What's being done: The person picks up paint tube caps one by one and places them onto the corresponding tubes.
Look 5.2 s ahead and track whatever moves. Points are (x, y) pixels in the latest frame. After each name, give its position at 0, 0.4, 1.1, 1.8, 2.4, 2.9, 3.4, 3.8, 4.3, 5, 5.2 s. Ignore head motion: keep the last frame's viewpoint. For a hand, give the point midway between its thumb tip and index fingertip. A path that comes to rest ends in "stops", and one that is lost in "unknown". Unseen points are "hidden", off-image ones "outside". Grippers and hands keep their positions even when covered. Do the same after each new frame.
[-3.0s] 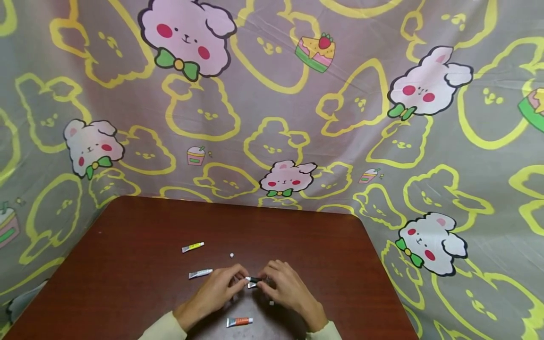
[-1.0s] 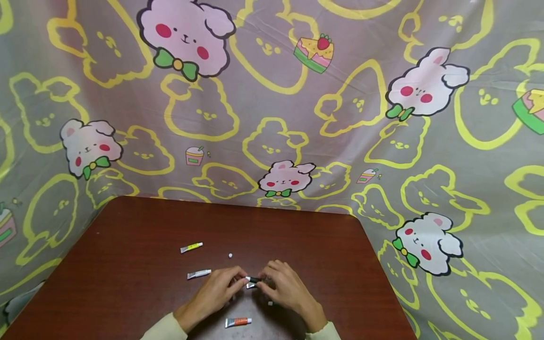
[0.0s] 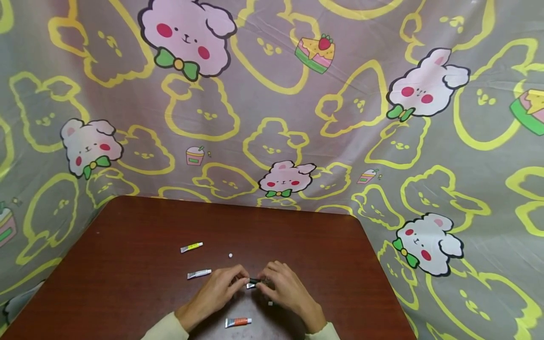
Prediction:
black paint tube: (256, 280) (256, 281) (271, 275) (282, 273) (289, 272) (293, 272) stops
small white cap: (248, 280) (254, 277) (263, 273) (275, 271) (281, 271) (285, 271) (285, 271) hidden hidden hidden hidden
left hand: (249, 281) (248, 282) (241, 276) (233, 269) (230, 261) stops
right hand: (257, 285) (257, 285) (272, 279) (284, 276) (290, 274) (293, 274) (288, 274) (272, 278) (255, 285) stops

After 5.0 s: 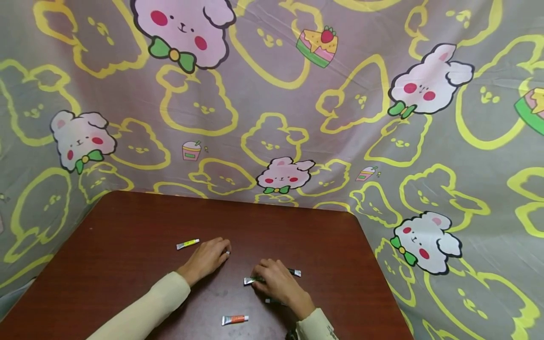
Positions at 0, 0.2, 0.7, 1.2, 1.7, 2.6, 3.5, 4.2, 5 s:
small white cap: (228, 252) (229, 253) (231, 258) (233, 262) (235, 264) (236, 268) (236, 274) (240, 274) (241, 275)
left hand: (228, 254) (228, 255) (231, 259) (234, 264) (235, 266) (237, 271) (238, 275) (242, 278) (242, 279)

